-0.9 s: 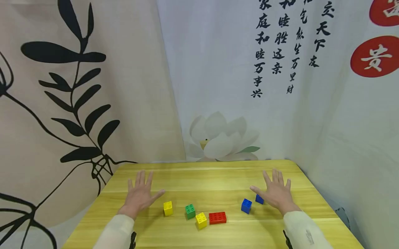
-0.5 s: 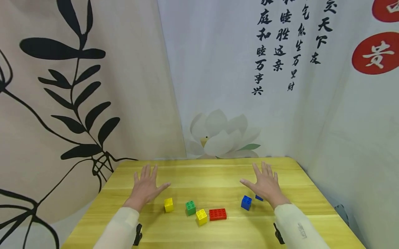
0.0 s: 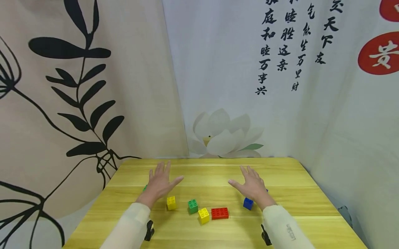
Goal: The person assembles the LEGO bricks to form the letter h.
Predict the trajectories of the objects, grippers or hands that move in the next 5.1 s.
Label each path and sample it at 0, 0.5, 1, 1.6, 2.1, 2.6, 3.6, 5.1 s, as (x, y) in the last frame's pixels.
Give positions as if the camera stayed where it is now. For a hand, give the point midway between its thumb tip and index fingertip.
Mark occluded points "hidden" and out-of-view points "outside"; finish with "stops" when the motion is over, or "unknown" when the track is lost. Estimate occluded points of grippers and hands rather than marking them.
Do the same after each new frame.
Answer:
green square brick: (193, 206) (193, 206) (193, 206) (193, 206) (194, 204) (193, 205) (192, 205) (201, 209)
left hand: (172, 168) (179, 168) (183, 176) (188, 191) (188, 199) (189, 204) (188, 203) (197, 208)
right hand: (231, 172) (216, 182) (208, 196) (203, 209) (202, 211) (201, 211) (198, 215) (197, 215)

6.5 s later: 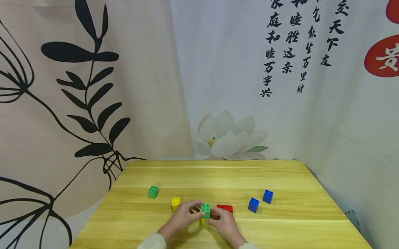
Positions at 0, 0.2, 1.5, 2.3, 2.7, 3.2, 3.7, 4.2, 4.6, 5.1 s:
green square brick: (206, 210) (205, 211) (187, 210) stops
yellow square brick: (204, 221) (204, 221) (187, 221) stops
left hand: (202, 209) (202, 209) (183, 200) (211, 186) (226, 188) (244, 196) (247, 199) (250, 201) (251, 206) (253, 211)
right hand: (202, 216) (202, 216) (218, 212) (238, 194) (256, 187) (271, 187) (269, 192) (266, 193) stops

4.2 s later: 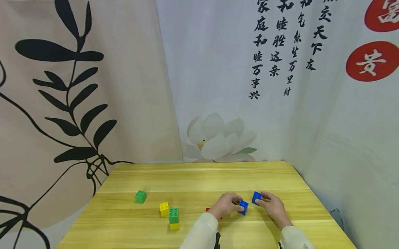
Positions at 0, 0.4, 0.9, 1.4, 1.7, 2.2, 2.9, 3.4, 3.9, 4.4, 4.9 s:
blue square brick: (243, 207) (244, 211) (246, 215) (245, 218) stops
blue square brick: (257, 198) (256, 198) (254, 200) (251, 206) (249, 209) stops
left hand: (239, 204) (240, 209) (242, 214) stops
right hand: (255, 195) (254, 196) (252, 197) (248, 203) (246, 206) (244, 207) (243, 207) (244, 208) (243, 208) (244, 209) (245, 211)

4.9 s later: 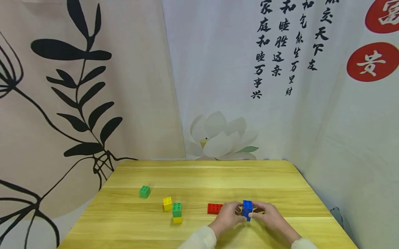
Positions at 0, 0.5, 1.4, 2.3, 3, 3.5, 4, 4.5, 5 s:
green square brick: (177, 210) (177, 210) (177, 210) (177, 210) (177, 210) (177, 210) (181, 210) (189, 208) (206, 206)
yellow square brick: (178, 220) (178, 220) (178, 220) (178, 220) (178, 220) (178, 220) (182, 220) (189, 219) (206, 217)
long red brick: (215, 208) (215, 208) (215, 208) (215, 208) (214, 209) (214, 209) (210, 206) (209, 194) (231, 184)
left hand: (241, 212) (233, 199) (208, 181) (184, 181) (172, 194) (171, 207) (178, 208) (185, 207) (202, 205)
right hand: (245, 208) (248, 199) (227, 186) (213, 202) (215, 209) (213, 210) (210, 208) (210, 196) (231, 185)

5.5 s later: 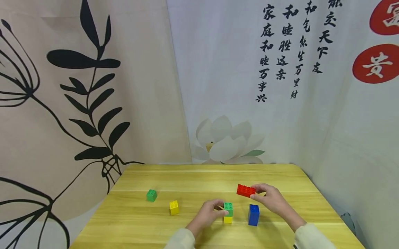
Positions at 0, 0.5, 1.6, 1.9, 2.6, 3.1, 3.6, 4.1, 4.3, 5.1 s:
green square brick: (228, 209) (235, 209) (241, 211) (241, 211) (241, 213) (240, 213) (229, 211) (212, 212) stops
yellow square brick: (228, 220) (235, 219) (240, 219) (240, 219) (240, 220) (240, 220) (229, 218) (212, 219) stops
blue square brick: (253, 221) (253, 221) (253, 221) (253, 221) (253, 221) (253, 222) (241, 219) (224, 219) stops
blue square brick: (254, 211) (254, 211) (254, 211) (254, 211) (254, 211) (254, 214) (242, 212) (225, 213) stops
long red brick: (246, 191) (248, 197) (246, 204) (246, 204) (246, 205) (246, 204) (234, 203) (216, 204) stops
left hand: (224, 208) (232, 208) (238, 208) (237, 208) (238, 203) (238, 202) (226, 201) (209, 202) (207, 202) (198, 198)
right hand: (246, 191) (247, 197) (245, 203) (246, 204) (245, 205) (246, 204) (234, 202) (217, 202) (215, 202) (220, 202)

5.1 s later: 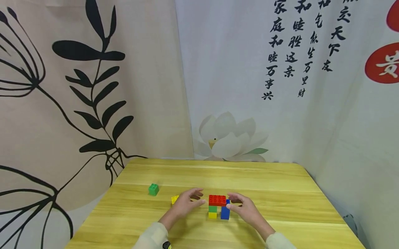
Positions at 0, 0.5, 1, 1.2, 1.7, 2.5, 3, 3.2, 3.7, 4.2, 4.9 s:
yellow square brick: (174, 200) (174, 200) (174, 200) (174, 200) (176, 202) (182, 192) (195, 184) (199, 184) (208, 186) (213, 191) (214, 194)
left hand: (201, 194) (184, 186) (171, 189) (170, 195) (172, 200) (177, 192) (190, 182) (194, 181) (204, 184) (209, 189) (210, 191)

